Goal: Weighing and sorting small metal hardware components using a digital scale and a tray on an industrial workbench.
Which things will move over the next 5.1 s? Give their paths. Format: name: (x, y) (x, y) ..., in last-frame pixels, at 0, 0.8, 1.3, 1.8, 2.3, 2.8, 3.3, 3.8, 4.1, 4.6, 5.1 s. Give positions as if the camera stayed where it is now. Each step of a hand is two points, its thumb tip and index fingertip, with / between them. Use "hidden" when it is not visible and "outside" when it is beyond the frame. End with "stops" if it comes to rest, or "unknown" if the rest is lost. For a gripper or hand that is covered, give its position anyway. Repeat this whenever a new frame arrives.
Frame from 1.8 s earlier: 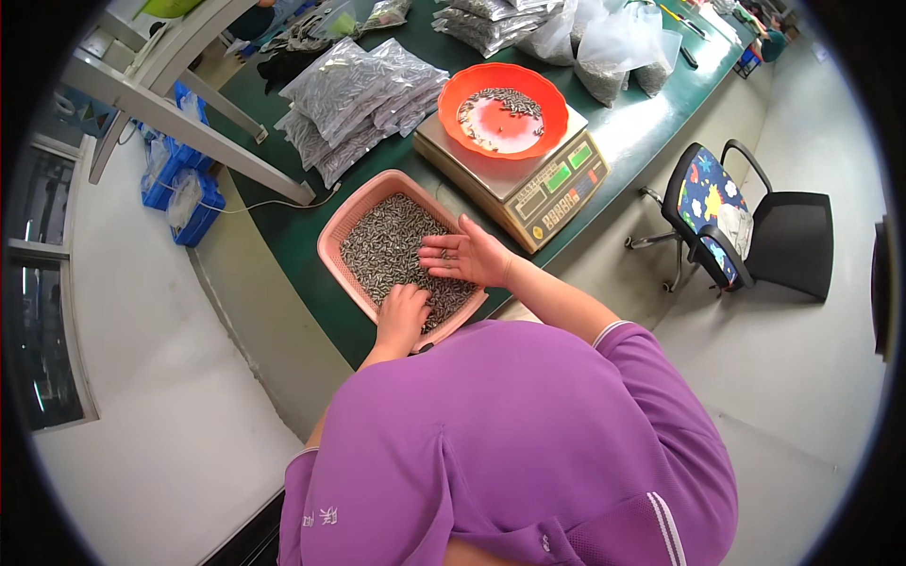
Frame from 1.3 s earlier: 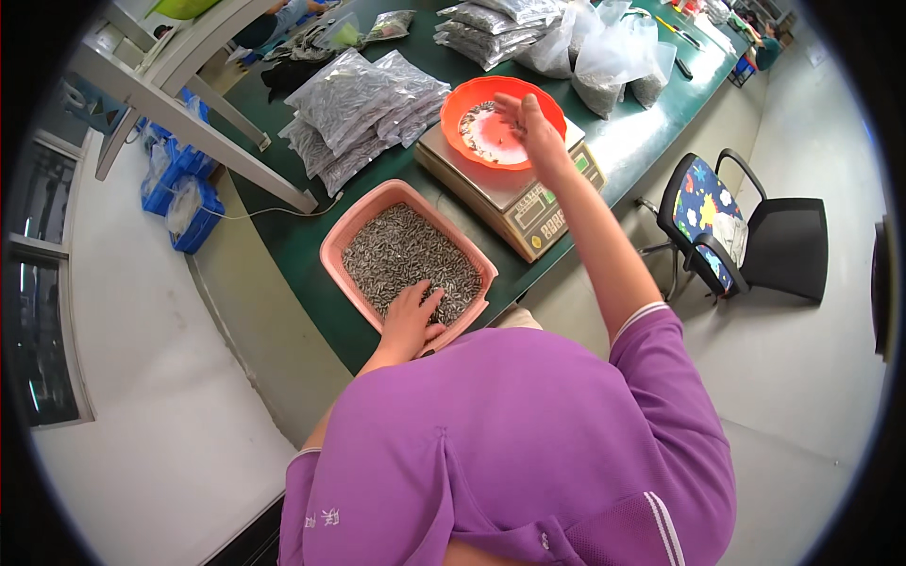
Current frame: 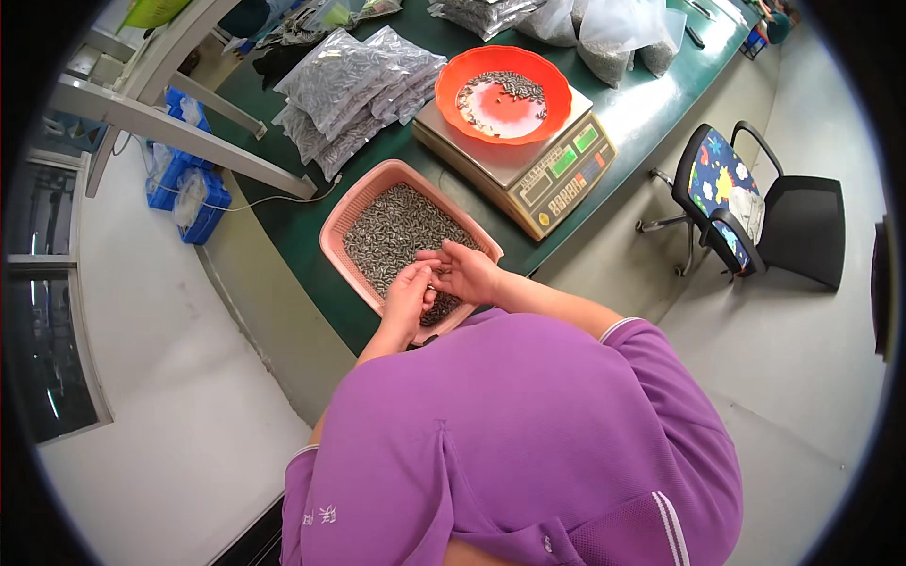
handful of small metal parts: (426, 289) (411, 295) (414, 294) (419, 300) (420, 298) (420, 297) (421, 296) (406, 295) (399, 294) (410, 302) (424, 288)
left hand: (427, 267)/(437, 265) (405, 274)/(417, 266) (409, 271)/(421, 266) (418, 286)/(424, 279) (431, 271)/(442, 267) (427, 278)/(437, 272) (417, 270)/(434, 266) (404, 269)/(419, 267) (401, 293)/(402, 278) (411, 282)/(418, 279) (422, 279)/(429, 262)
right hand: (445, 243)/(421, 256) (459, 227)/(422, 247) (454, 231)/(425, 243) (479, 108)/(475, 85) (442, 244)/(414, 261) (447, 245)/(418, 259) (446, 243)/(417, 259) (448, 243)/(417, 258) (432, 267)/(415, 262) (473, 141)/(461, 127) (436, 232)/(406, 251)

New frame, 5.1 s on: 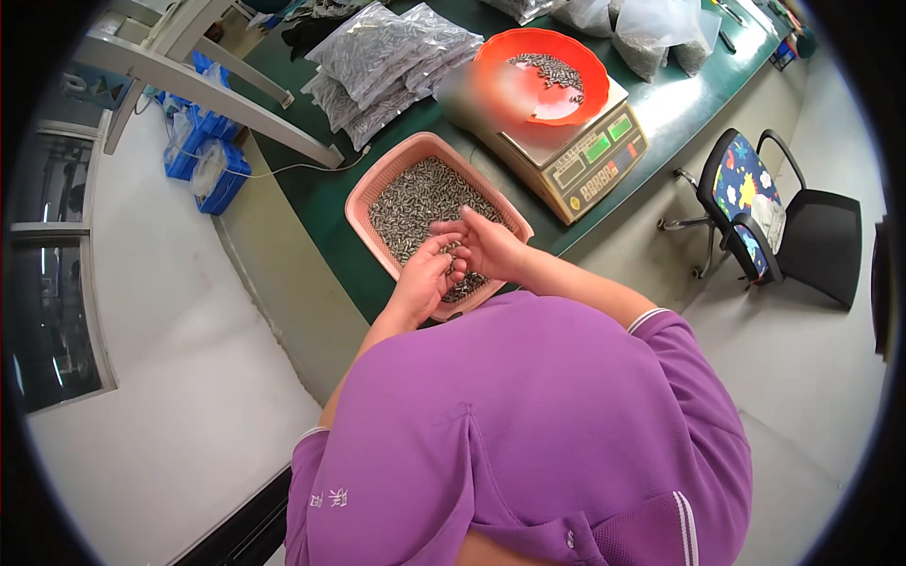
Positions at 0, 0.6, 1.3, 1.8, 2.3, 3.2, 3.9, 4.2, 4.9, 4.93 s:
handful of small metal parts: (449, 263) (436, 272) (428, 271) (424, 271) hidden hidden hidden hidden hidden hidden
left hand: (448, 253)/(456, 237) (437, 252)/(450, 243) (448, 255)/(460, 234) (430, 268)/(433, 259) (459, 283)/(465, 263) (466, 268)/(469, 251) (671, 203)/(676, 189) (696, 153)/(700, 137) (706, 118)/(714, 112) (706, 118)/(714, 112)
right hand: (465, 207)/(433, 225) (478, 215)/(443, 232) (480, 213)/(444, 234) (485, 181)/(468, 168) (613, 77)/(601, 68) (618, 245)/(611, 232) (828, 312)/(838, 309) (846, 294)/(856, 300) (831, 290)/(832, 297) (831, 287)/(831, 293)

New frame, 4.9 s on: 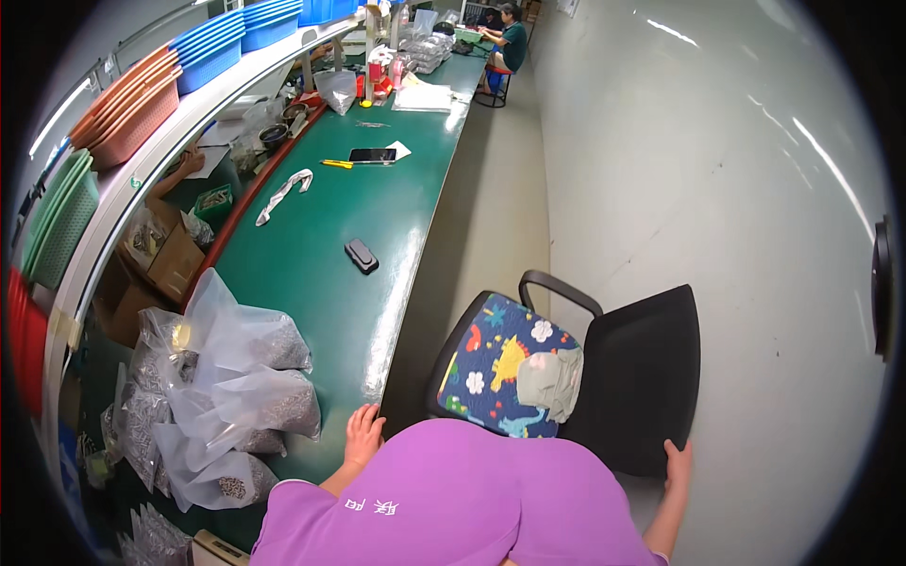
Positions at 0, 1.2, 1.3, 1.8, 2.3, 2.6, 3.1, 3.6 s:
black office chair with patterned cushion: (566, 382) (546, 168) (548, 168) (535, 166) (542, 159) stops
empty clear plastic bag: (423, 96) (423, 96) (423, 96) (423, 96) (423, 96) (423, 96) (421, 96) (460, 73)
left hand: (380, 434)/(383, 419) (415, 442)/(398, 427) (423, 433)/(407, 421) (409, 282)/(403, 281) (385, 233)/(378, 233) (368, 218)/(362, 220) (364, 227)/(359, 230) (380, 228)/(376, 232)
right hand: (669, 440)/(675, 434) (606, 115)/(621, 111) (603, 114)/(618, 110) (597, 118)/(604, 114) (468, 95)/(472, 96) (449, 105)/(453, 108) (440, 105)/(433, 101) (463, 60)/(464, 62)

